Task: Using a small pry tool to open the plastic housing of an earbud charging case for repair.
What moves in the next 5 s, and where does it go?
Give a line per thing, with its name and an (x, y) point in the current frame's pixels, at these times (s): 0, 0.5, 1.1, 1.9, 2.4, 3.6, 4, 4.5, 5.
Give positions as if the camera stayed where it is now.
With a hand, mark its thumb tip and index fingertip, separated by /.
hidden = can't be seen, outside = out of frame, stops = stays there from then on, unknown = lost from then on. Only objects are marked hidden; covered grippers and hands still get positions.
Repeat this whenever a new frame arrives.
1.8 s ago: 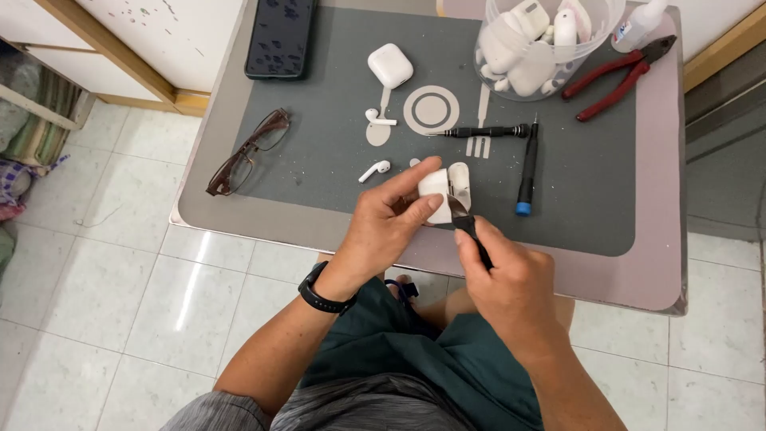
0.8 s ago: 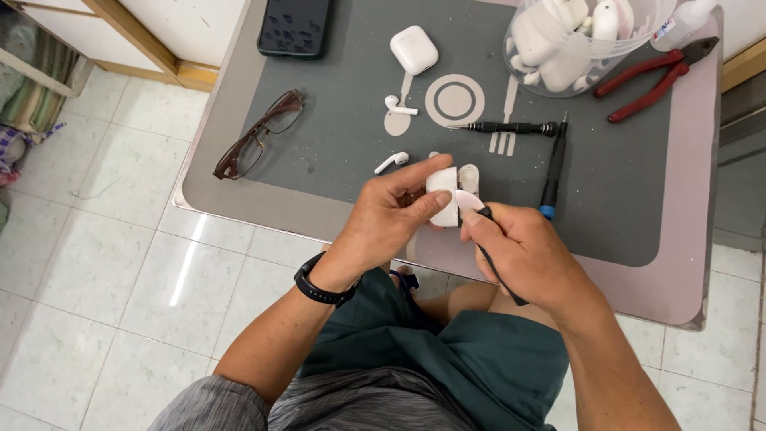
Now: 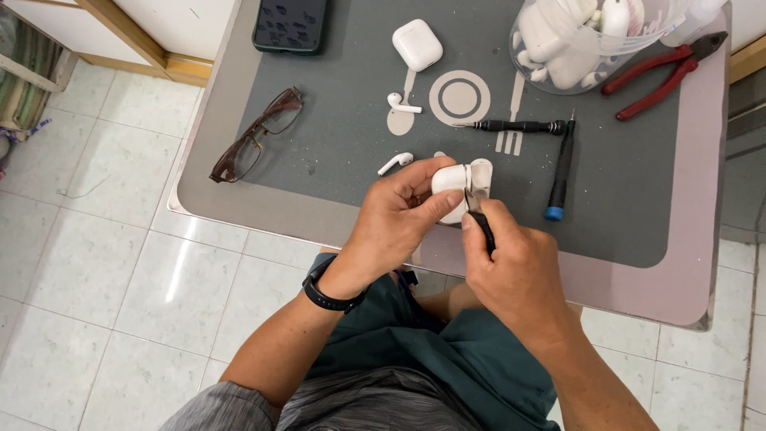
white earbud charging case: (458, 189) (455, 185) (460, 185) (453, 191) (420, 187) outside stops
small square white earbud case: (416, 44) (416, 44) (416, 44) (416, 44) (416, 44) (430, 39) (468, 65) stops
black-handled pry knife: (481, 224) (500, 219) (517, 221) (491, 224) (469, 240) (615, 235) (618, 236) stops
left hand: (461, 197)/(456, 164) (458, 186)/(449, 150) (437, 181)/(443, 141) (453, 209)/(450, 150) (432, 183)/(420, 164) (448, 49)/(444, 9) (440, 79)/(447, 48) (401, 167)/(425, 158) outside
right hand: (469, 216)/(471, 217) (482, 210)/(477, 208) (491, 194)/(491, 219) (461, 204)/(462, 231) (453, 219)/(436, 194) (610, 206)/(597, 192) (611, 208)/(598, 195) (612, 210)/(596, 202) (617, 213)/(602, 198)

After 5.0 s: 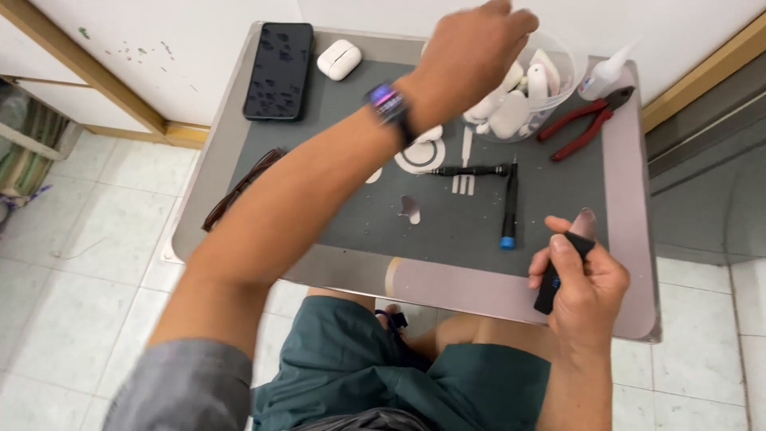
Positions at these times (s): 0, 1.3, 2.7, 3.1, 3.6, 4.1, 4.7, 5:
white earbud charging case: hidden hidden (422, 237) (390, 233) (388, 240) (394, 242) (400, 242) (407, 246)
black-handled pry knife: (565, 260) (576, 258) (499, 247) (440, 291) (408, 281) (426, 275) (417, 282) (422, 284)
left hand: (515, 29)/(506, 46) (504, 46)/(524, 40) (407, 204)/(436, 200) (366, 191)/(403, 199) (367, 213)/(394, 209) (375, 215)/(397, 210) (380, 214)/(402, 212) (390, 212)/(404, 203)
right hand: (558, 236)/(547, 225) (582, 233)/(566, 213) (468, 238)/(470, 213) (423, 297)/(413, 278) (402, 290)/(399, 313) (422, 282)/(413, 301) (411, 287)/(402, 308) (419, 282)/(405, 308)

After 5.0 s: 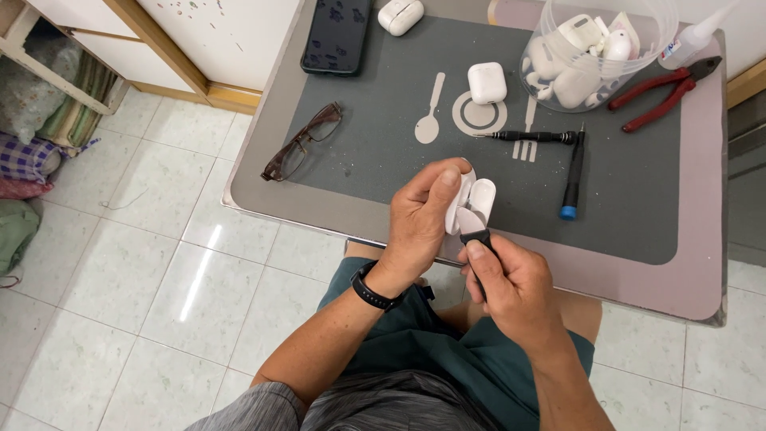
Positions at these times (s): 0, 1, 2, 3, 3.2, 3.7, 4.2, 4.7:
white earbud charging case: (470, 204) (478, 200) (472, 191) (457, 20) (455, 26) (435, 18) stops
black-handled pry knife: (478, 245) (493, 226) (501, 214) (683, 224) (677, 228) (680, 230) (686, 230) (652, 245)
left hand: (452, 170)/(465, 162) (468, 176)/(474, 175) (463, 163)/(471, 167) (457, 15)/(456, 0) (443, 7)/outside outside (583, 36)/(586, 30) (601, 122)/(633, 98)
right hand: (476, 243)/(458, 268) (488, 225)/(487, 264) (491, 215)/(504, 247) (674, 204)/(663, 198) (669, 209)/(655, 201) (669, 210)/(655, 201) (678, 214)/(663, 201) (593, 214)/(662, 189)

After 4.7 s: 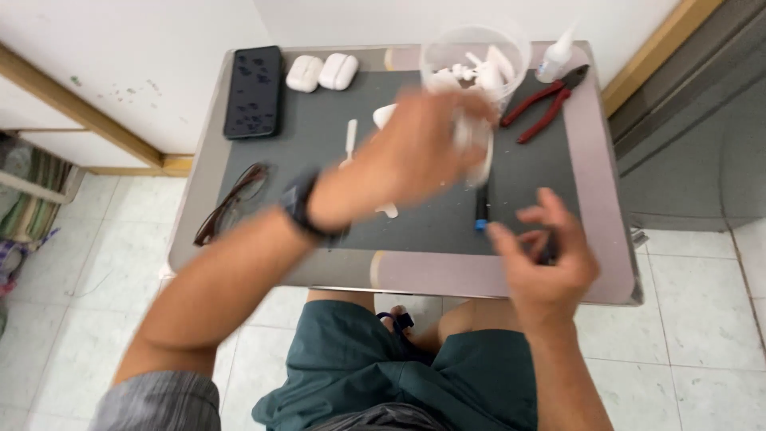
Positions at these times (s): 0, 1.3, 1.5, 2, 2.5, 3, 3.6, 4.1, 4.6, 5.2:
white earbud charging case: (474, 146) (411, 235) (409, 238) (406, 230) (406, 235) (407, 237) (410, 239) (408, 239) (402, 225) (399, 223)
black-handled pry knife: (548, 245) (451, 242) (445, 249) (453, 233) (422, 279) (418, 284) (427, 278) (424, 263) (423, 245) (427, 245)
left hand: (472, 148)/(494, 124) (406, 249)/(397, 202) (405, 251)/(405, 216) (396, 247)/(397, 205) (387, 241)/(391, 200) (392, 245)/(393, 204) (401, 248)/(397, 207) (407, 243)/(404, 211) (406, 229)/(389, 205) (403, 229)/(385, 200)
right hand: (497, 225)/(542, 195) (426, 247)/(428, 254) (423, 239)/(427, 266) (461, 229)/(449, 237) (432, 270)/(414, 289) (424, 273)/(419, 307) (421, 273)/(427, 312) (421, 260)/(437, 300) (421, 243)/(437, 271) (426, 248)/(440, 267)

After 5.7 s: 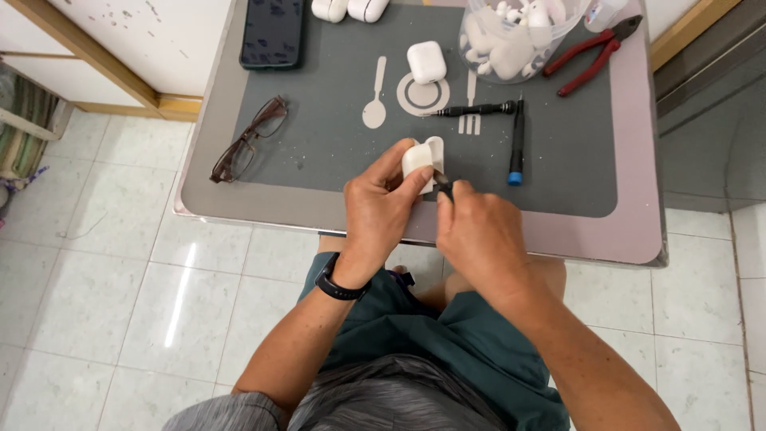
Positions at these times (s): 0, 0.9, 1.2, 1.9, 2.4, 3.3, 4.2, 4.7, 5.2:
white earbud charging case: (423, 163) (353, 130) (320, 139) (421, 257) (340, 337) (357, 178) (390, 170) (393, 175) (404, 177)
black-handled pry knife: (445, 188) (440, 185) (430, 184) stops
small flat metal pry pick: (408, 147) (408, 147) (408, 147) (408, 147) (408, 147) hidden (401, 174) (401, 173) (413, 173)
left hand: (426, 172)/(405, 146) (339, 132)/(323, 114) (297, 141)/(288, 121) (404, 256)/(417, 222) (322, 331)/(359, 303) (334, 174)/(334, 150) (378, 171)/(370, 139) (384, 175)/(376, 141) (401, 183)/(386, 138)
right hand: (442, 198)/(459, 211) (441, 180)/(464, 220) (458, 138)/(472, 131) (429, 134)/(427, 128) (340, 214)/(345, 225) (415, 161)/(426, 166) (404, 175)/(413, 219) (398, 179)/(404, 222) (409, 182)/(408, 212)

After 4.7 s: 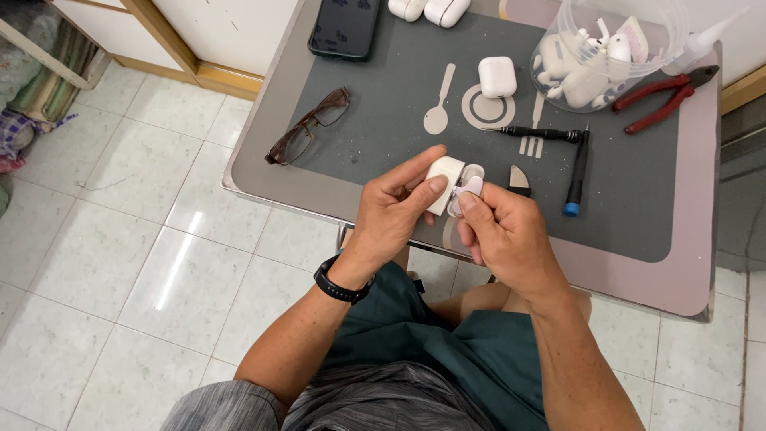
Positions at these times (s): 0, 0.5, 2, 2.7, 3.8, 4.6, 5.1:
small flat metal pry pick: (470, 188) (478, 189) (472, 187) (507, 178) (548, 170) (492, 184) (459, 192)
left hand: (444, 185)/(441, 149) (460, 196)/(450, 148) (462, 185)/(446, 160) (440, 174)/(439, 148) (443, 173)/(443, 149) (432, 172)/(438, 146) (436, 180)/(432, 149)
right hand: (464, 193)/(460, 236) (470, 197)/(463, 226) (474, 198)/(476, 222) (510, 184)/(497, 209) (543, 179)/(518, 182) (507, 187)/(500, 186) (470, 178)/(471, 174)

